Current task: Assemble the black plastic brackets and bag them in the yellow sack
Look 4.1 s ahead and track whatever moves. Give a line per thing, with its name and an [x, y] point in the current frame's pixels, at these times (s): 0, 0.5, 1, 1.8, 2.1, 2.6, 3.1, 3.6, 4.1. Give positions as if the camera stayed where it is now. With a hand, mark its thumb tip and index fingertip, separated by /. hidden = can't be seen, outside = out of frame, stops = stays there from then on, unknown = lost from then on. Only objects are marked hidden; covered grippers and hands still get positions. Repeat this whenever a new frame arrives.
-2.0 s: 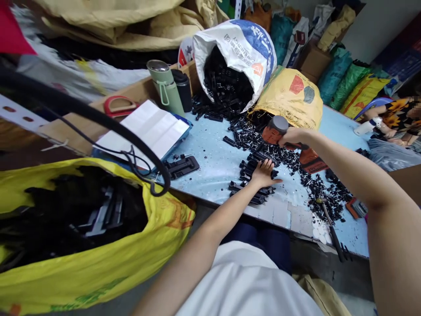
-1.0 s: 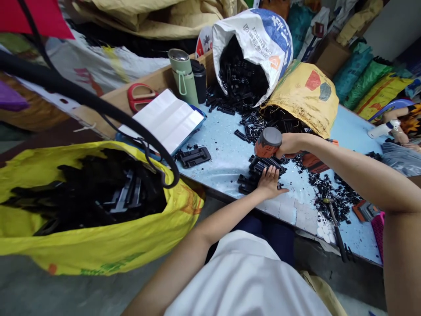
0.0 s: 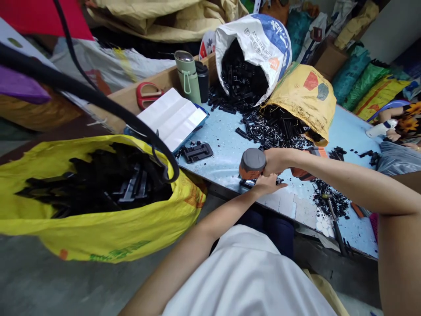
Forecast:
orange and gray cordless drill: [271, 163] [297, 149] [319, 136] [317, 152] [314, 156] [313, 169] [315, 188] [355, 203] [385, 215]
bunch of assembled black brackets: [250, 182] [250, 182] [250, 182] [250, 182] [250, 182] [250, 182] [250, 182] [250, 182] [276, 174]
left hand: [286, 183]/[278, 168] [279, 172]/[270, 155] [276, 160]/[274, 151] [277, 180]/[270, 166] [275, 190]/[270, 170] [266, 195]/[268, 175] [265, 194]/[267, 177] [263, 194]/[264, 175] [248, 182]/[244, 177]

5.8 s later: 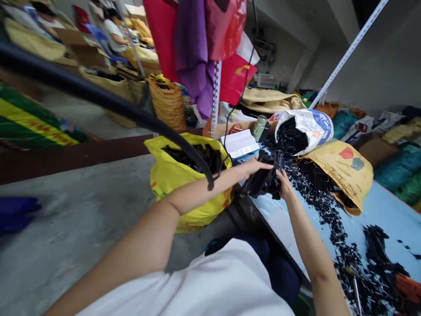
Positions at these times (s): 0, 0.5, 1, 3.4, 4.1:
orange and gray cordless drill: [408, 294] [408, 294] [408, 294] [408, 294] [410, 308]
bunch of assembled black brackets: [266, 178] [236, 172] [202, 165] hidden hidden

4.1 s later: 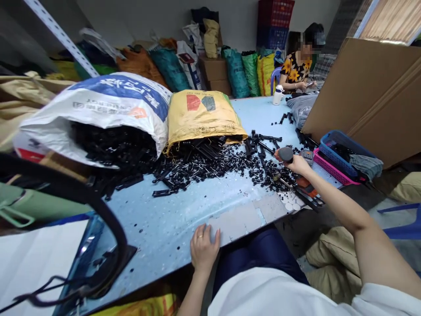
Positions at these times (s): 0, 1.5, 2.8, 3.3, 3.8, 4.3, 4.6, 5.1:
orange and gray cordless drill: [299, 170] [246, 195] [246, 188] stops
orange and gray spare battery: hidden [307, 166] [313, 177] stops
left hand: [215, 231]/[212, 226] [230, 177]/[226, 172] [227, 179]/[227, 168] unknown
right hand: [284, 164]/[285, 161] [303, 167]/[312, 162] [295, 139]/[300, 142] [310, 142]/[312, 146] [272, 137]/[274, 138] [302, 145]/[306, 147] [285, 145]/[283, 144] [257, 179]/[254, 177]

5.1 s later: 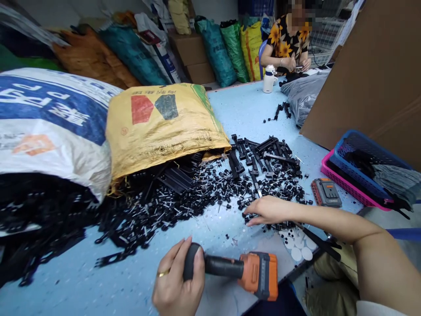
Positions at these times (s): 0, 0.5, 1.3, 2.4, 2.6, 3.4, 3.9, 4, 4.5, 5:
orange and gray cordless drill: [229, 268] [225, 274] [227, 275] [332, 192] [332, 193] [331, 197] stops
left hand: [196, 250]/[192, 238] [196, 252]/[191, 239] [195, 256]/[188, 238] outside/[179, 302] outside/[192, 295] [184, 302]/[181, 282] [144, 262]/[139, 252] [126, 245]/[117, 239] [69, 184]/[51, 183] [98, 208]/[90, 202]
right hand: [247, 229]/[243, 220] [225, 283]/[221, 238] [270, 250]/[270, 222] [316, 182]/[324, 177] [317, 183]/[330, 175] [217, 171]/[219, 161] [174, 194]/[174, 173] [178, 197]/[176, 178] stops

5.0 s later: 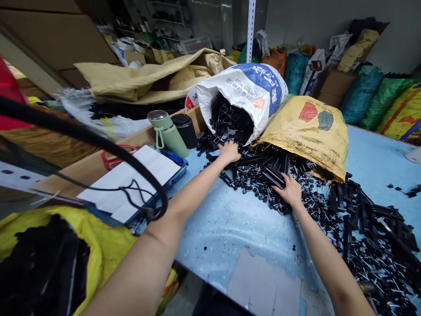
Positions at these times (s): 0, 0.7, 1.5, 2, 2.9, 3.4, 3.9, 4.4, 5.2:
white and blue woven sack: [241, 100] [241, 95] [239, 95] [241, 96] [236, 108] stops
black plastic channel piece: hidden hidden hidden hidden [283, 202] [284, 257] [278, 304] outside [277, 295]
flat black plastic link: hidden hidden hidden hidden hidden [252, 260] [265, 282] [274, 302] [262, 315]
left hand: [239, 154]/[237, 147] [245, 107]/[245, 109] [240, 121]/[241, 121] [220, 138]/[221, 140] [236, 209]/[236, 204] [250, 263]/[251, 254] [263, 277]/[270, 260] [269, 294]/[277, 273] [262, 281]/[272, 259]
right hand: [273, 185]/[280, 173] [239, 141]/[246, 135] [224, 159]/[222, 149] [228, 186]/[221, 175] [286, 203]/[281, 203] [279, 268]/[283, 250] [275, 272]/[269, 245] [283, 296]/[276, 257] [295, 253]/[292, 236]

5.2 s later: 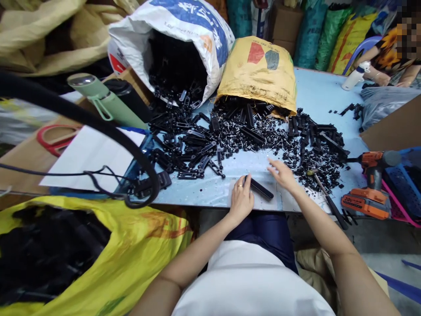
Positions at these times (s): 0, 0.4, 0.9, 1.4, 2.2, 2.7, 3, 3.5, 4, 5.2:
black plastic channel piece: [261, 189] [260, 187] [249, 189] [245, 190] [246, 191] [255, 187] stops
slim black plastic bar: hidden hidden [271, 197] [267, 196] [266, 193] [275, 194] [279, 194] [279, 194] [279, 194] [274, 194]
left hand: [250, 189]/[254, 175] [251, 188]/[258, 185] [265, 197]/[262, 186] [264, 201]/[259, 183] [263, 197]/[259, 186] [253, 163]/[255, 157] [248, 149]/[250, 150] [235, 157]/[238, 155] [234, 181]/[239, 183] [243, 187]/[244, 182]
right hand: [269, 166]/[266, 158] [301, 145]/[304, 145] [270, 202]/[276, 199] [268, 197]/[274, 195] [268, 193]/[273, 191] [273, 196]/[280, 193] [280, 172]/[281, 170] [277, 155]/[276, 155] [273, 175]/[278, 175] [270, 196]/[265, 186]

